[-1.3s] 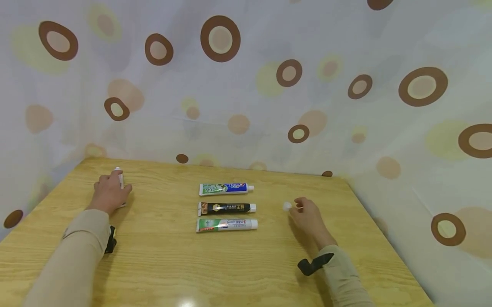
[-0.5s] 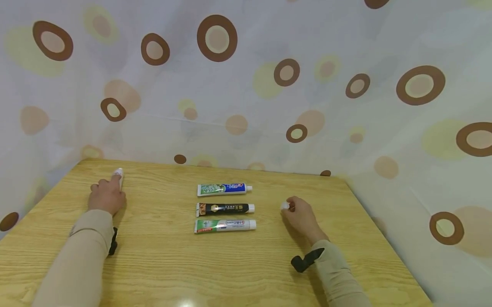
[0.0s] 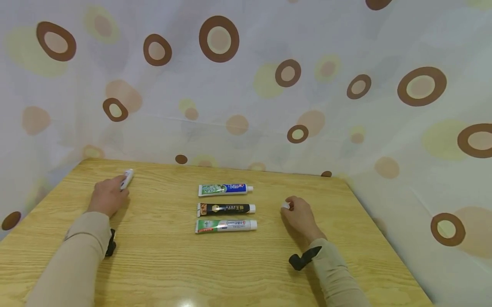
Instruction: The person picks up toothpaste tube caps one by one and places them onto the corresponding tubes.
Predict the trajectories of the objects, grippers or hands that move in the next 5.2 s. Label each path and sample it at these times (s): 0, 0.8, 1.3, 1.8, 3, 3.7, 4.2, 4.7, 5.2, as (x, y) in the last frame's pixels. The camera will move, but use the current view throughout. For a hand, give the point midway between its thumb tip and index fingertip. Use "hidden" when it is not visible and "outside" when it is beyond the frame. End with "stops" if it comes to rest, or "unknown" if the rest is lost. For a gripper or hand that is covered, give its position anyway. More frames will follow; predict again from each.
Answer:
white and green toothpaste tube: (125, 182) (138, 184) (154, 185) (175, 186) (218, 208) (229, 211) (229, 214) stops
small white toothpaste cap: (286, 206) (287, 207) (289, 208) (288, 204) (265, 207) (260, 211) (258, 212) (259, 216) (260, 217)
left hand: (137, 181) (152, 184) (164, 185) (183, 187) (220, 207) (231, 210) (231, 214) stops
right hand: (288, 203) (290, 204) (292, 203) (288, 199) (270, 203) (264, 207) stops

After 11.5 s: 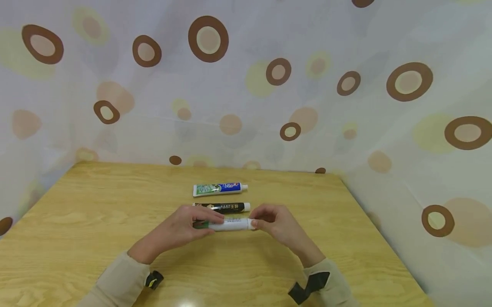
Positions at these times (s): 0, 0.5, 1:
white and green toothpaste tube: (225, 224) (227, 237) (229, 247)
small white toothpaste cap: (252, 224) (251, 236) (251, 245)
left hand: (227, 225) (226, 239) (227, 250)
right hand: (256, 218) (254, 231) (253, 239)

